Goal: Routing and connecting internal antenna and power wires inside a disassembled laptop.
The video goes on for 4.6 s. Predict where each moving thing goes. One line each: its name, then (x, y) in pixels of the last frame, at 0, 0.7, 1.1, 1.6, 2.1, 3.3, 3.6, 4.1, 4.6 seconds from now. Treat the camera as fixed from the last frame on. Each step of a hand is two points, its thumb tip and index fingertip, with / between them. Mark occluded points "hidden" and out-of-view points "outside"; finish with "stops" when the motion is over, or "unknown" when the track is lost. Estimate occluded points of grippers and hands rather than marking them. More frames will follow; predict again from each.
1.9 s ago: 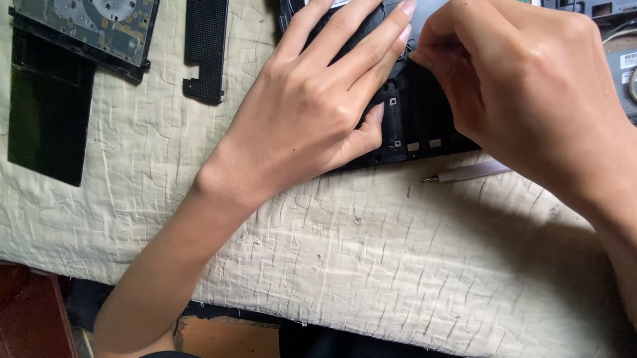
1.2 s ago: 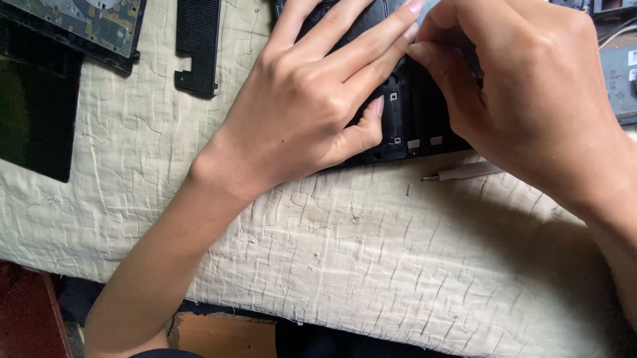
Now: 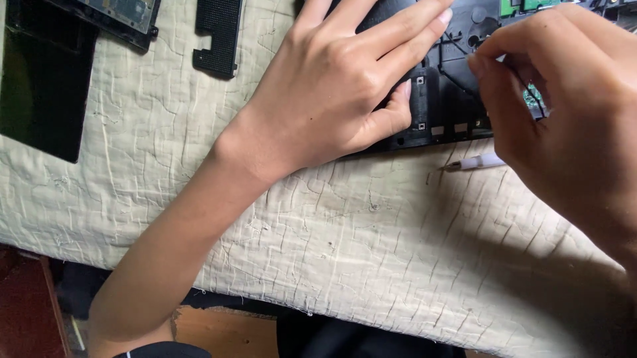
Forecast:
thin black wire with white connector: (522, 84) (495, 10) (444, 35) (422, 9) (420, 4) (443, 65) (448, 88) (446, 94) (438, 91)
left hand: (404, 76)/(439, 17) (399, 69)/(434, 14) (399, 67)/(437, 6) (390, 65)/(433, 9) (386, 59)/outside (394, 62)/outside (395, 61)/outside (412, 109)/(448, 51) (411, 100)/(441, 54)
right hand: (483, 43)/(489, 62) (474, 1)/(480, 13) (442, 22)/(463, 32) outside/(471, 8) (440, 3)/(469, 20) (460, 86)/(471, 108) (466, 125)/(462, 121) (465, 139)/(461, 122) (456, 88)/(468, 86)

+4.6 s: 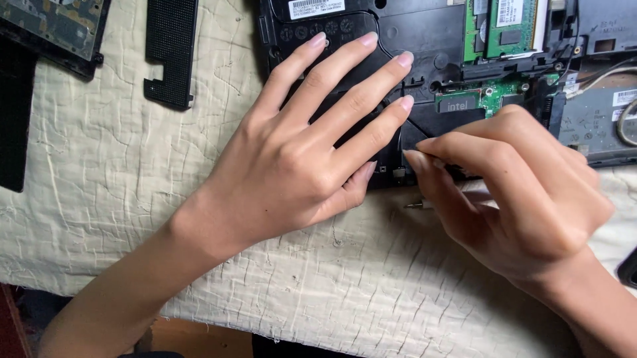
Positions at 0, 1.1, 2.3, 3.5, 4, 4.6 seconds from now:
thin black wire with white connector: (401, 141) (488, 119) (469, 164) (442, 137) (443, 121) (441, 135)
left hand: (376, 144)/(405, 102) (387, 147)/(415, 97) (368, 131)/(408, 93) (365, 126)/(408, 91) (353, 122)/(408, 96) (368, 155)/(416, 114)
right hand: (419, 141)/(431, 139) (442, 90)/(448, 110) (430, 107)/(433, 109) (433, 97)/(433, 100) (464, 121)/(469, 115) (469, 138)/(470, 136)

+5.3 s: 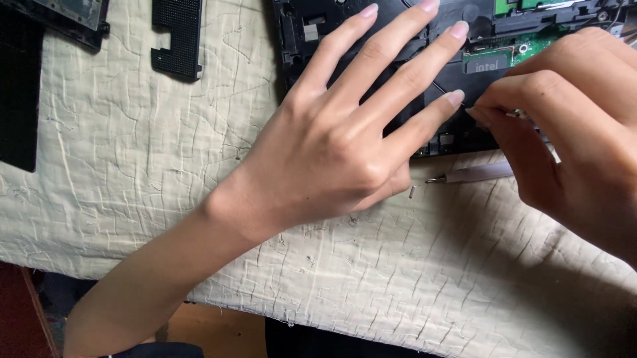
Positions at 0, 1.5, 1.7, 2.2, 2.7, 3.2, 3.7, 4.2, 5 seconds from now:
thin black wire with white connector: (466, 109) (469, 116) (468, 120) (475, 135) (480, 144) (480, 143) (464, 137) (444, 92) (443, 92)
left hand: (399, 121)/(451, 92) (413, 127)/(449, 92) (406, 136)/(465, 98) (427, 121)/(462, 105) (467, 133)/(471, 113) (470, 134)/(473, 113) (454, 122)/(465, 120) (443, 132)/(464, 118) (436, 148)/(475, 113)
right hand: (485, 91)/(491, 99) (489, 132)/(493, 128) (484, 128)/(489, 124) (490, 148)/(496, 144) (494, 164)/(498, 145) (498, 151)/(505, 141) (465, 136)/(476, 133) (478, 142)/(468, 132) (480, 143)/(486, 138)

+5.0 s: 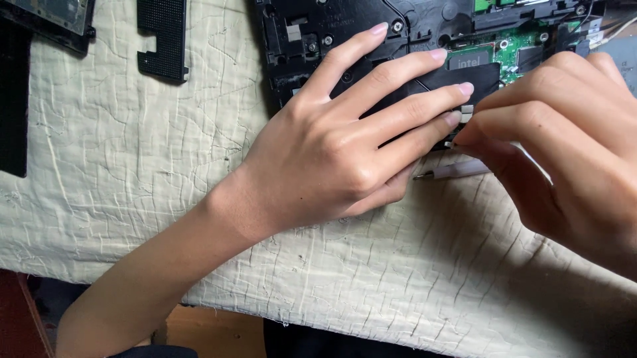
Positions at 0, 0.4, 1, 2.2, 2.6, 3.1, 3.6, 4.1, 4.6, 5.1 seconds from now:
thin black wire with white connector: (426, 87) (425, 87) (482, 112) (467, 119) (465, 121) (473, 122) (473, 125) (457, 133) (448, 136) (456, 132)
right hand: (463, 137)/(470, 132) (465, 134)/(463, 123) (515, 96)/(516, 95) (492, 126)/(481, 127) (481, 136)/(473, 150) (504, 128)/(497, 111) (498, 119)/(490, 121) (454, 149)/(458, 132) (462, 144)/(455, 126) (463, 142)/(463, 135)

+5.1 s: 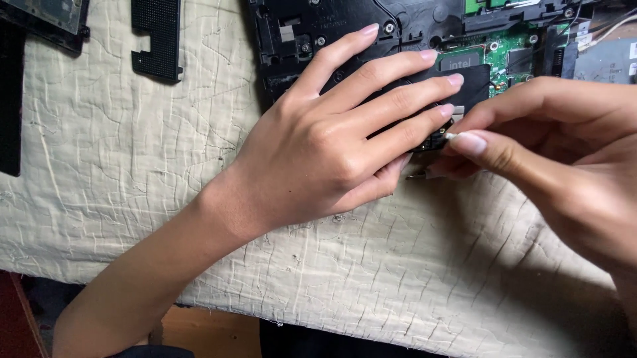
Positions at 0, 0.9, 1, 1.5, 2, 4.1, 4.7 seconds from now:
thin black wire with white connector: (449, 131) (460, 138) (482, 130) (467, 118) (461, 120) (447, 101) (473, 132)
left hand: (407, 140)/(448, 105) (418, 148)/(468, 114) (420, 147)/(466, 115) (409, 141)/(451, 106) (409, 133)/(439, 101) (417, 143)/(448, 110) (427, 128)/(450, 109)
right hand: (456, 140)/(456, 134) (461, 150)/(467, 145) (464, 140)/(481, 118) (455, 122)/(474, 104) (457, 143)/(461, 101) (455, 145)/(454, 142) (504, 137)/(510, 129)

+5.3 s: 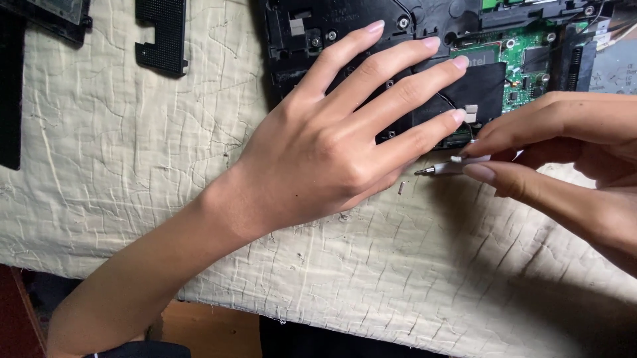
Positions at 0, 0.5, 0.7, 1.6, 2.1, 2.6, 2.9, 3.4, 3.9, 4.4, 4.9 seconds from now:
thin black wire with white connector: (471, 133) (458, 103) (456, 103) (460, 107) (460, 103) (462, 106) (463, 109) (455, 100) (456, 102) (454, 96) (458, 108)
left hand: (436, 129)/(453, 113) (435, 134)/(460, 109) (427, 143)/(461, 112) (449, 140)/(437, 141) (447, 128)/(422, 140) (451, 123)/(420, 139) (450, 133)/(423, 127) (431, 99)/(415, 112) (436, 100)/(423, 109) (451, 130)/(430, 117) (441, 116)/(422, 118)
right hand: (472, 164)/(471, 134) (476, 109)/(483, 111) (472, 121)/(479, 109) (478, 125)/(504, 127) (457, 132)/(497, 118) (457, 136)/(552, 110) (504, 110)/(510, 141) (477, 128)/(468, 146) (467, 122)/(469, 164) (495, 98)/(484, 150) (493, 122)/(494, 99)

